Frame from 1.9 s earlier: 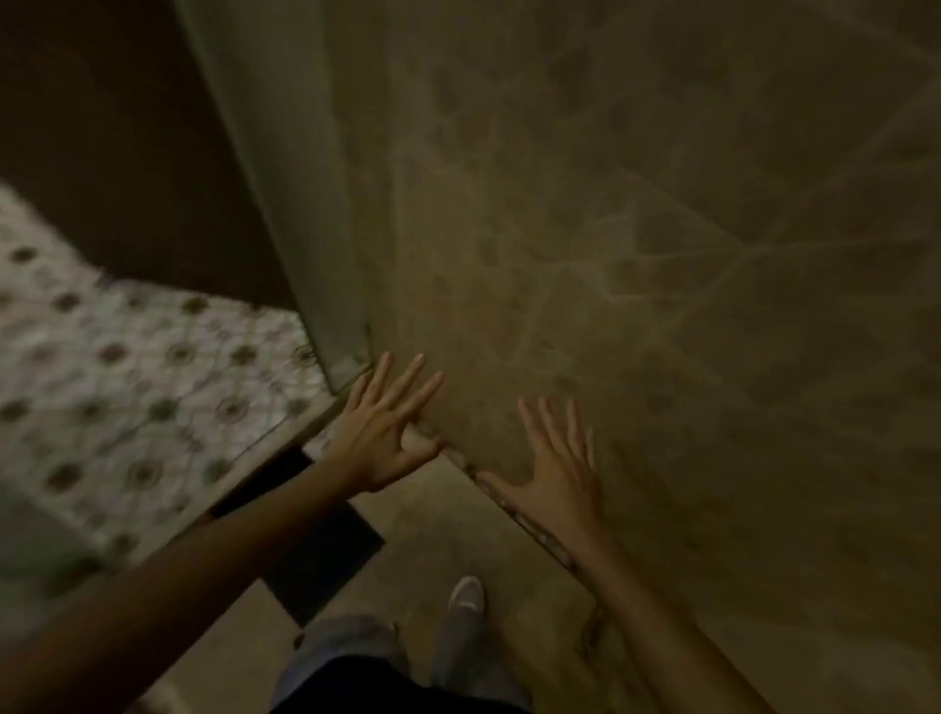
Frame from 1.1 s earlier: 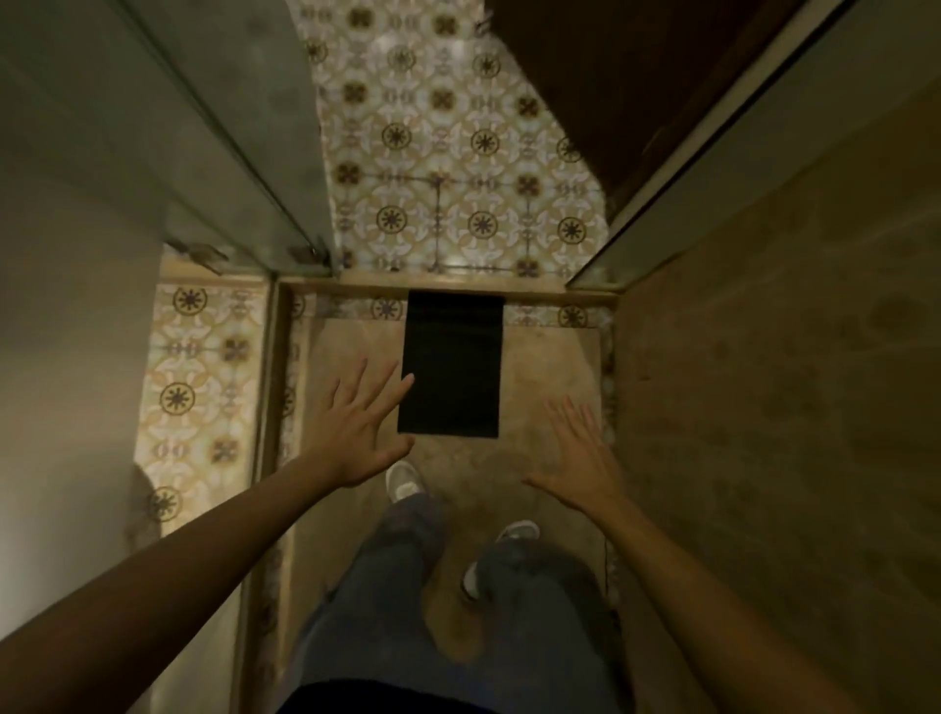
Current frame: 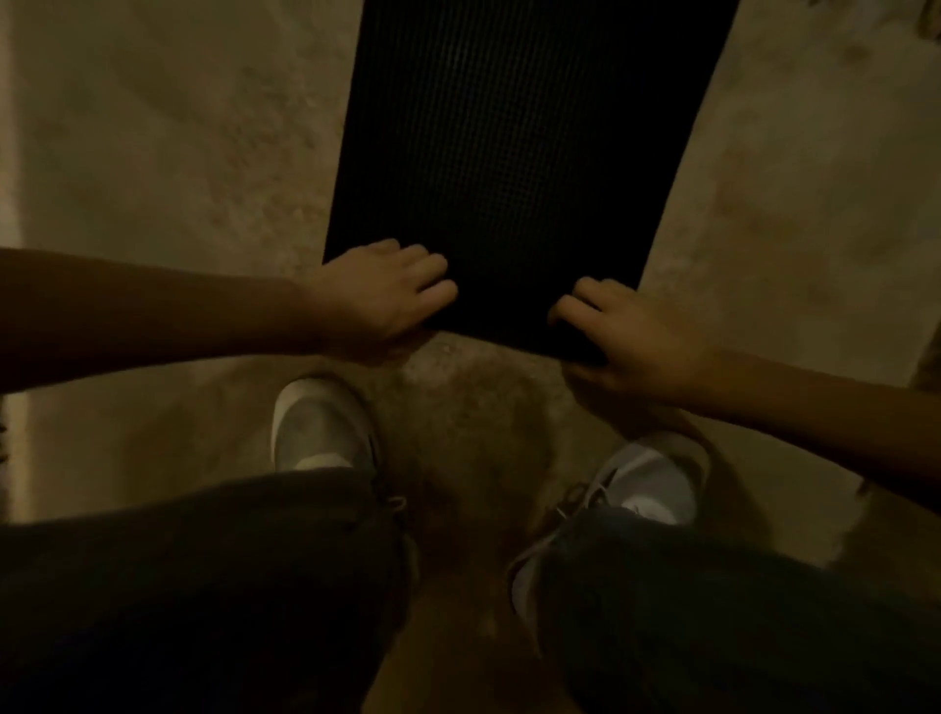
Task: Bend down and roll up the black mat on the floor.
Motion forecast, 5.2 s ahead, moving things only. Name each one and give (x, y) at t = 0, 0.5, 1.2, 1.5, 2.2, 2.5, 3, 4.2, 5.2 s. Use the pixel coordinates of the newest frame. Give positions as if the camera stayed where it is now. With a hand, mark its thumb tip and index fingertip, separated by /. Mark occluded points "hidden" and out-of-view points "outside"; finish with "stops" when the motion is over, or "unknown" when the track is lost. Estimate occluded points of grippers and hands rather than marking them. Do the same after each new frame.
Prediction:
black rubber mat: (515, 155) (526, 120) (534, 142) (535, 151) (540, 114) (539, 115) (542, 88) (550, 45) (556, 12)
left hand: (420, 332)/(436, 283) (432, 298)/(432, 266) (467, 345)/(495, 301) (473, 331)/(488, 290) (499, 286)/(500, 257) (505, 297)/(495, 245) (525, 250)/(500, 220) (543, 138)/(503, 127) (546, 63)/(514, 41)
right hand: (566, 368)/(556, 318) (596, 327)/(581, 300) (621, 319)/(589, 300) (570, 345)/(586, 302) (584, 283)/(586, 269) (593, 268)/(597, 260) (569, 236)/(591, 230) (597, 120)/(615, 128) (610, 15)/(618, 50)

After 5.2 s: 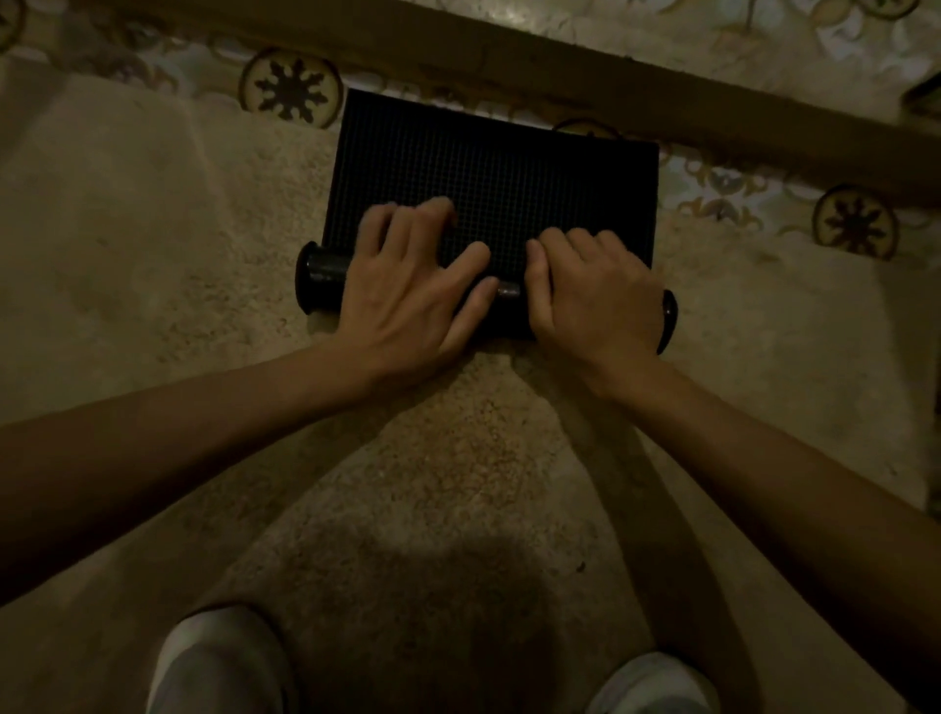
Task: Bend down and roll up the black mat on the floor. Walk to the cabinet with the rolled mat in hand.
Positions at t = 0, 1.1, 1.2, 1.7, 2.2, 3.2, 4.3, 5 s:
black rubber mat: (494, 228) (504, 192) (505, 188) (507, 178) (504, 195) (496, 225) hidden hidden
left hand: (483, 276)/(453, 255) (503, 193)/(458, 181) (501, 181)/(457, 174) (492, 165)/(455, 146) (483, 125)/(453, 159) (475, 256)/(462, 164) unknown
right hand: (540, 240)/(552, 261) (555, 174)/(578, 187) (556, 179)/(579, 185) (572, 117)/(578, 155) (563, 136)/(572, 157) (522, 270)/(562, 173) unknown

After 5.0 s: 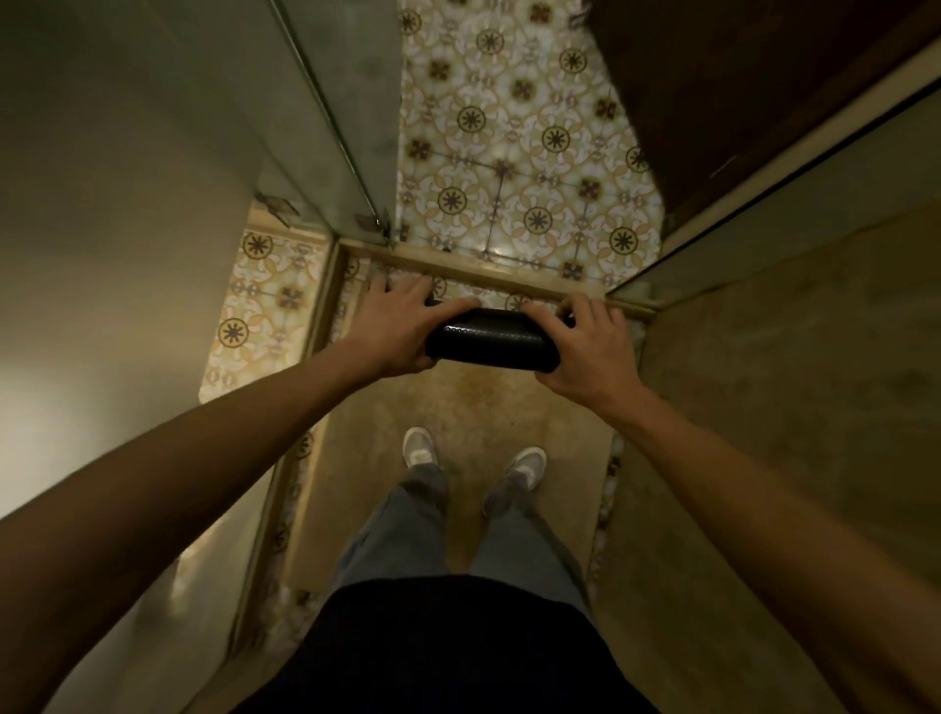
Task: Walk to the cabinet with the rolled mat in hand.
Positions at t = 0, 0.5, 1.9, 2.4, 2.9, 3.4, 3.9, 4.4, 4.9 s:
black rubber mat: (490, 337) (478, 315) outside outside outside outside outside outside outside
left hand: (438, 352)/(471, 289) (420, 330)/(457, 263) outside outside outside outside outside outside outside
right hand: (539, 364)/(537, 306) (527, 350)/(526, 286) outside outside outside outside outside outside outside

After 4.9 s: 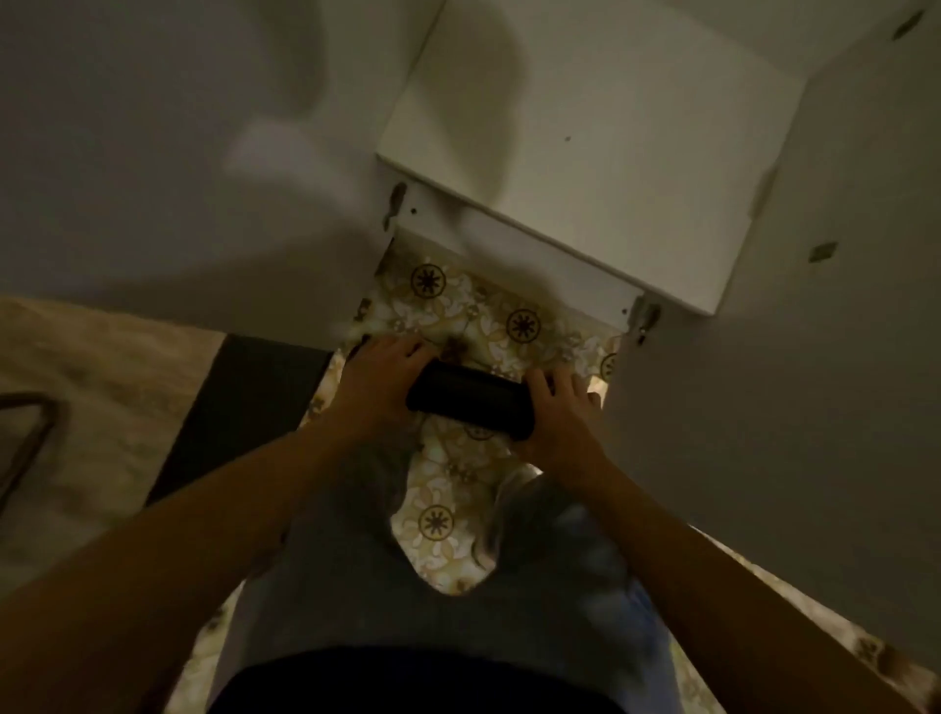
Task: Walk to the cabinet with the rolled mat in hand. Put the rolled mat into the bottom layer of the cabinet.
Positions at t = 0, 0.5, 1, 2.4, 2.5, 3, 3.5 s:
black rubber mat: (469, 396) (468, 287) (469, 244) (473, 221) (472, 221) (467, 221) (474, 228)
left hand: (414, 408)/(423, 360) (432, 292)/(442, 265) (436, 252)/(449, 225) (426, 210)/(448, 185) (425, 207)/(445, 184) (419, 218)/(442, 180) (455, 240)/(470, 192)
right hand: (511, 449)/(531, 393) (489, 314)/(506, 287) (479, 271)/(491, 243) (501, 239)/(502, 209) (499, 239)/(500, 210) (490, 248)/(498, 205) (485, 258)/(495, 205)

